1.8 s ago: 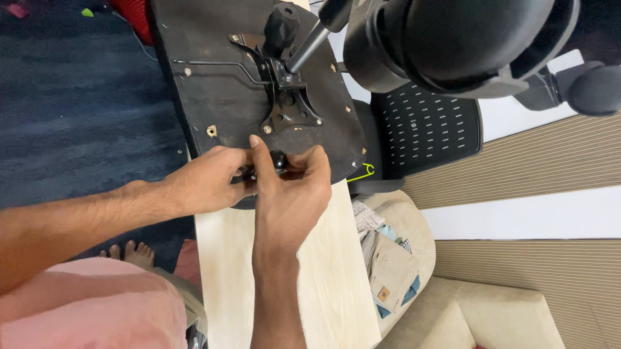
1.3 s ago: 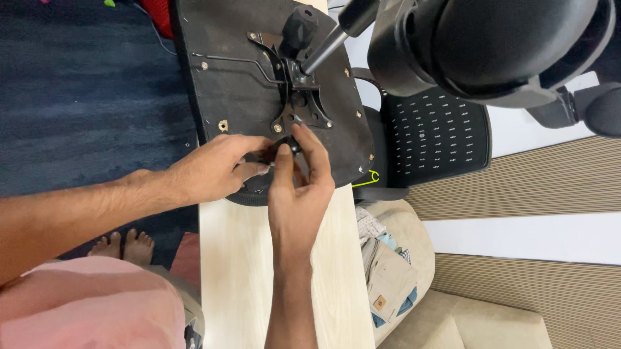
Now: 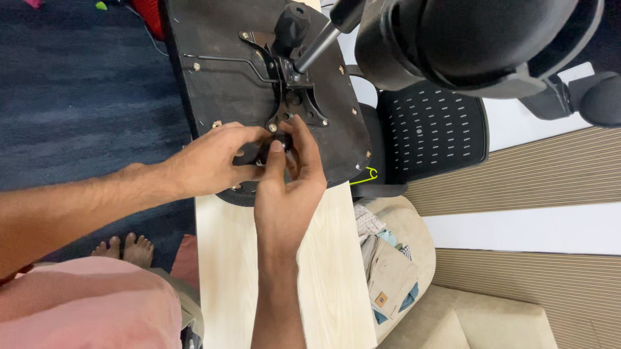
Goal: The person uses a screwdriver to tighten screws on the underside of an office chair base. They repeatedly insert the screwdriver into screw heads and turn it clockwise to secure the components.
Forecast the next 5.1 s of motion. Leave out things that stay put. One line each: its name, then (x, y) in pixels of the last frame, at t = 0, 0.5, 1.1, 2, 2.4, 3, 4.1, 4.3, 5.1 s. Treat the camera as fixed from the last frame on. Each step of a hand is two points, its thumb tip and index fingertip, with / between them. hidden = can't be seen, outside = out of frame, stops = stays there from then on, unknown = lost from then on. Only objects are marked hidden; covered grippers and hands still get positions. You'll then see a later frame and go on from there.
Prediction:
left hand: (269, 176)/(278, 142) (276, 172)/(289, 145) (267, 174)/(268, 148) (269, 179)/(270, 146) (267, 181)/(268, 150) (274, 175)/(287, 145) (267, 180)/(266, 147) (273, 173)/(285, 148) (274, 173)/(286, 146)
right hand: (278, 140)/(290, 119) (289, 148)/(293, 127) (279, 144)/(286, 130) (269, 141)/(276, 129) (272, 142)/(283, 128) (284, 148)/(289, 123) (273, 143)/(282, 123) (288, 147)/(291, 123) (288, 148)/(290, 123)

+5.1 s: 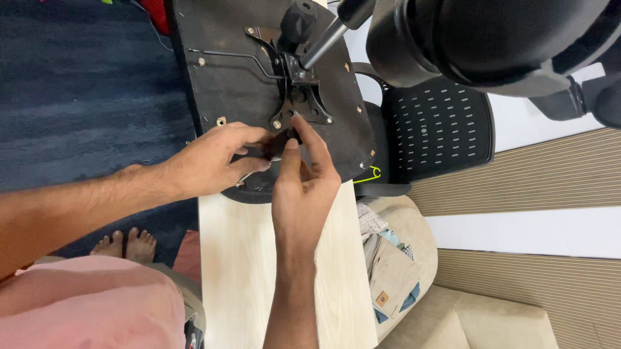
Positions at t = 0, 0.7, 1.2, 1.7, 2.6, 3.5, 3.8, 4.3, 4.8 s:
left hand: (276, 168)/(288, 141) (269, 174)/(276, 137) (274, 168)/(282, 146) (269, 166)/(277, 145) (271, 168)/(280, 142) (267, 169)/(275, 149) (275, 169)/(287, 142) (271, 166)/(276, 145) (280, 177)/(273, 145)
right hand: (291, 142)/(294, 117) (277, 138)/(286, 118) (284, 144)/(287, 119) (282, 134)/(288, 122) (285, 139)/(287, 117) (282, 138)/(284, 117) (285, 137)/(290, 113) (285, 140)/(290, 117) (282, 136)/(290, 122)

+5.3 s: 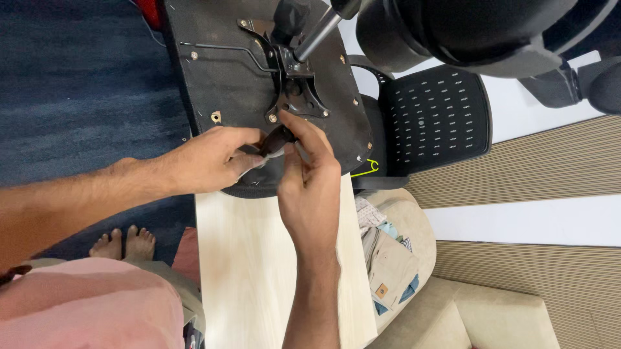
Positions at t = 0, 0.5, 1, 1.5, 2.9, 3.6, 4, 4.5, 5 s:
black-handled screwdriver: (267, 146) (266, 153) (263, 159) (257, 160) (279, 169) (272, 167) (272, 159) (267, 156) (263, 156)
left hand: (254, 166)/(259, 158) (274, 176)/(284, 146) (279, 180)/(278, 156) (259, 180)/(265, 157) (232, 179)/(234, 175) (234, 183)/(235, 174) stops
right hand: (286, 144)/(279, 115) (270, 143)/(286, 122) (265, 146)/(282, 140) (262, 158)/(273, 128) (283, 163)/(297, 140) (276, 158)/(292, 137) (278, 146)/(300, 124) (269, 135)/(296, 103) (271, 126)/(293, 120)

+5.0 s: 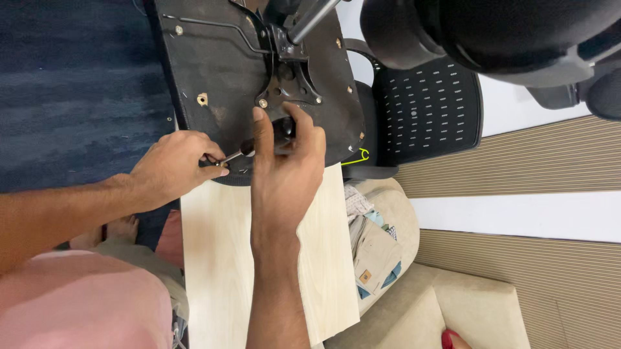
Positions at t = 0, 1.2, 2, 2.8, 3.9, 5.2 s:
black-handled screwdriver: (250, 145) (247, 145) (246, 142) (236, 139) (244, 136) (239, 132)
left hand: (223, 173)/(219, 165) (232, 164)/(227, 162) (233, 164)/(219, 166) (241, 160)/(237, 146) (239, 158)/(243, 138) (239, 157)/(235, 141)
right hand: (259, 114)/(284, 107) (251, 117)/(267, 95) (241, 119)/(272, 132) (240, 135)/(243, 107) (231, 125)/(252, 98) (232, 122)/(241, 91)

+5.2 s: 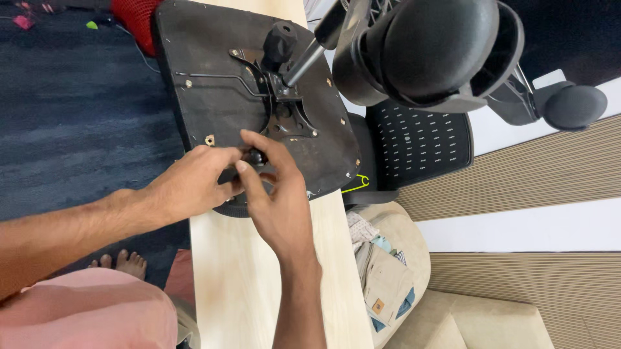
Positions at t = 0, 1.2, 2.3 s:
left hand: (244, 186)/(241, 173) (254, 180)/(261, 165) (244, 177)/(248, 162)

